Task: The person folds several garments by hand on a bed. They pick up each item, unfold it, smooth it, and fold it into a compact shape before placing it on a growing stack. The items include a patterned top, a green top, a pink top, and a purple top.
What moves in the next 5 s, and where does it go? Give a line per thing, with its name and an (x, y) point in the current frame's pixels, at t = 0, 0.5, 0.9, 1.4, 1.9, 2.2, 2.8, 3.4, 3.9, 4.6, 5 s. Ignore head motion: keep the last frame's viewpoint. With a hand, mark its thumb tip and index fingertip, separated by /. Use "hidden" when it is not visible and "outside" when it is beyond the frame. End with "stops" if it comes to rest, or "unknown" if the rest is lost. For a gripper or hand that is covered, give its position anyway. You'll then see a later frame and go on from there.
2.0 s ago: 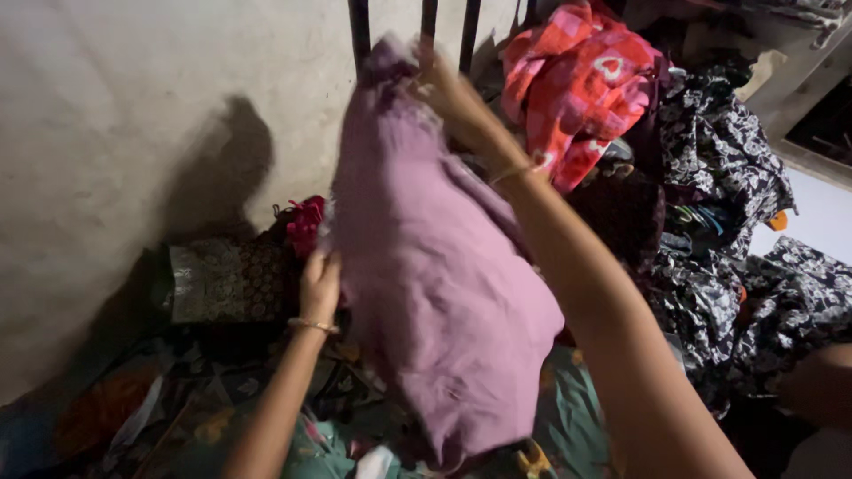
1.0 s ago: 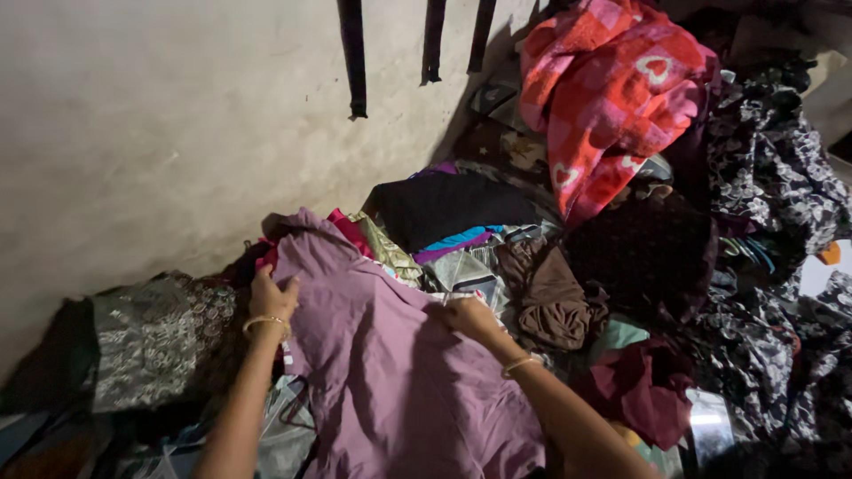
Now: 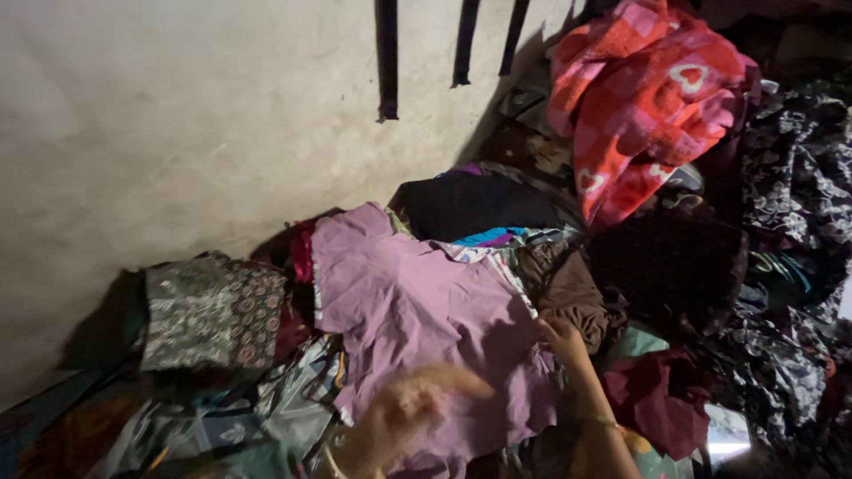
mauve top with comic-print panel: (433, 326) (428, 339) (430, 332) (433, 329) (435, 342) (432, 335) (420, 315) (416, 307) (418, 304) (408, 332) (408, 332)
left hand: (427, 374)/(440, 365) outside outside outside (404, 461)/(381, 455) outside/(415, 448) (363, 376)/(360, 375) (357, 389)/(352, 390) (360, 392)/(351, 388) (340, 425)/(334, 420) (367, 399)/(346, 368)
right hand: (540, 319)/(536, 317) (536, 333)/(534, 334) (539, 337)/(540, 336) (546, 337)/(551, 332) (538, 374)/(561, 376) (541, 380)/(548, 371) (569, 336)/(563, 327) (529, 342)/(539, 324) (532, 341)/(540, 329) (530, 389)/(533, 389) (543, 351)/(550, 345)

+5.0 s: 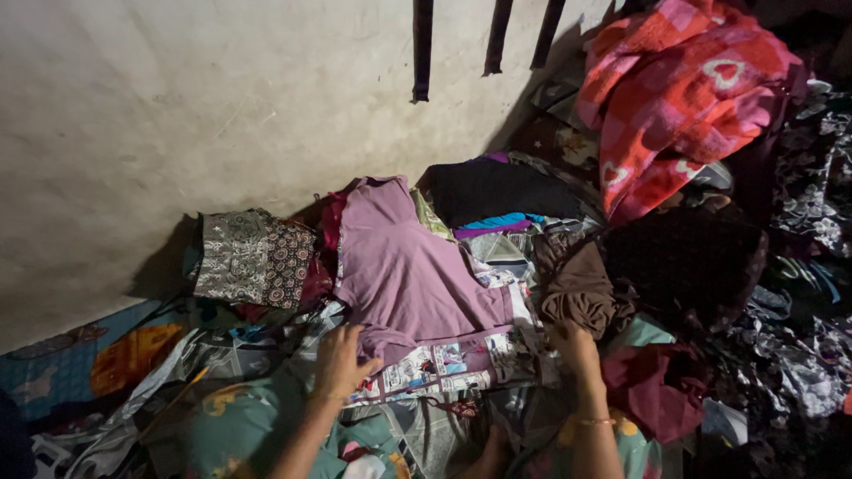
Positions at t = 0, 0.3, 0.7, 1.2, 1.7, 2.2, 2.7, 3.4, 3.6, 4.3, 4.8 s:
left hand: (376, 356)/(358, 326) (374, 324)/(371, 316) (391, 345)/(383, 336) (380, 352)/(368, 352) (378, 351)/(375, 339) (398, 372)/(388, 350) (368, 351)/(362, 339) (361, 338)/(357, 325) (375, 364)/(374, 350) (371, 347)/(363, 337) (374, 341)/(365, 337)
right hand: (547, 330)/(555, 327) (544, 326)/(547, 320) (528, 325)/(532, 323) (453, 356)/(457, 350) (381, 363)/(389, 345) (417, 353)/(418, 335) (403, 352)/(403, 337) (412, 329)/(398, 307) (411, 361)/(408, 344) (504, 341)/(503, 329) (505, 337)/(511, 326)

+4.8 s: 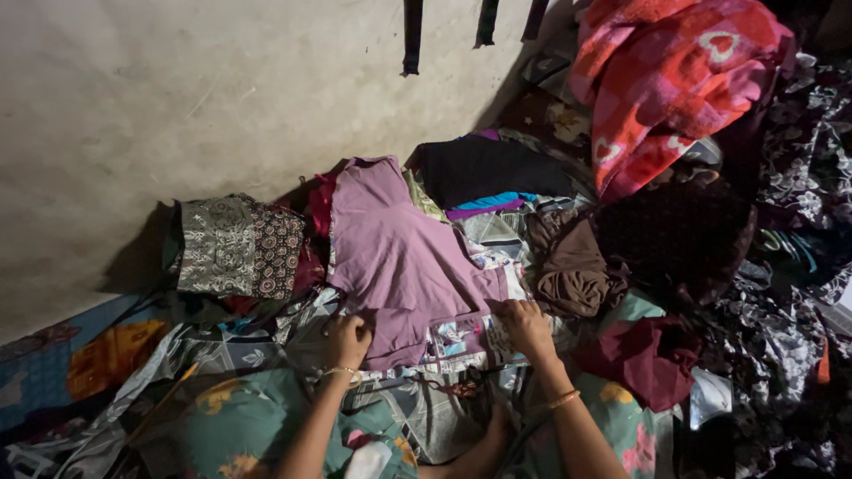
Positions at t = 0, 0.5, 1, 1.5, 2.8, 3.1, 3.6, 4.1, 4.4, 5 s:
mauve top with comic-print panel: (413, 274) (413, 274) (411, 272) (409, 273) (414, 291) (408, 287) (410, 291) (411, 288) (422, 288) (420, 287)
left hand: (370, 326)/(361, 322) (350, 322)/(336, 318) (366, 343)/(354, 345) (365, 337)/(356, 333) (419, 349)/(398, 315) (415, 335)/(394, 303) (408, 333)/(387, 301) stops
right hand: (503, 317)/(508, 306) (517, 313)/(529, 298) (512, 324)/(527, 325) (502, 317)/(503, 315) (480, 333)/(483, 334) (502, 312)/(507, 311) (488, 278)/(475, 278) (500, 268)/(491, 272) (556, 258)/(539, 252) (468, 291)/(456, 293)

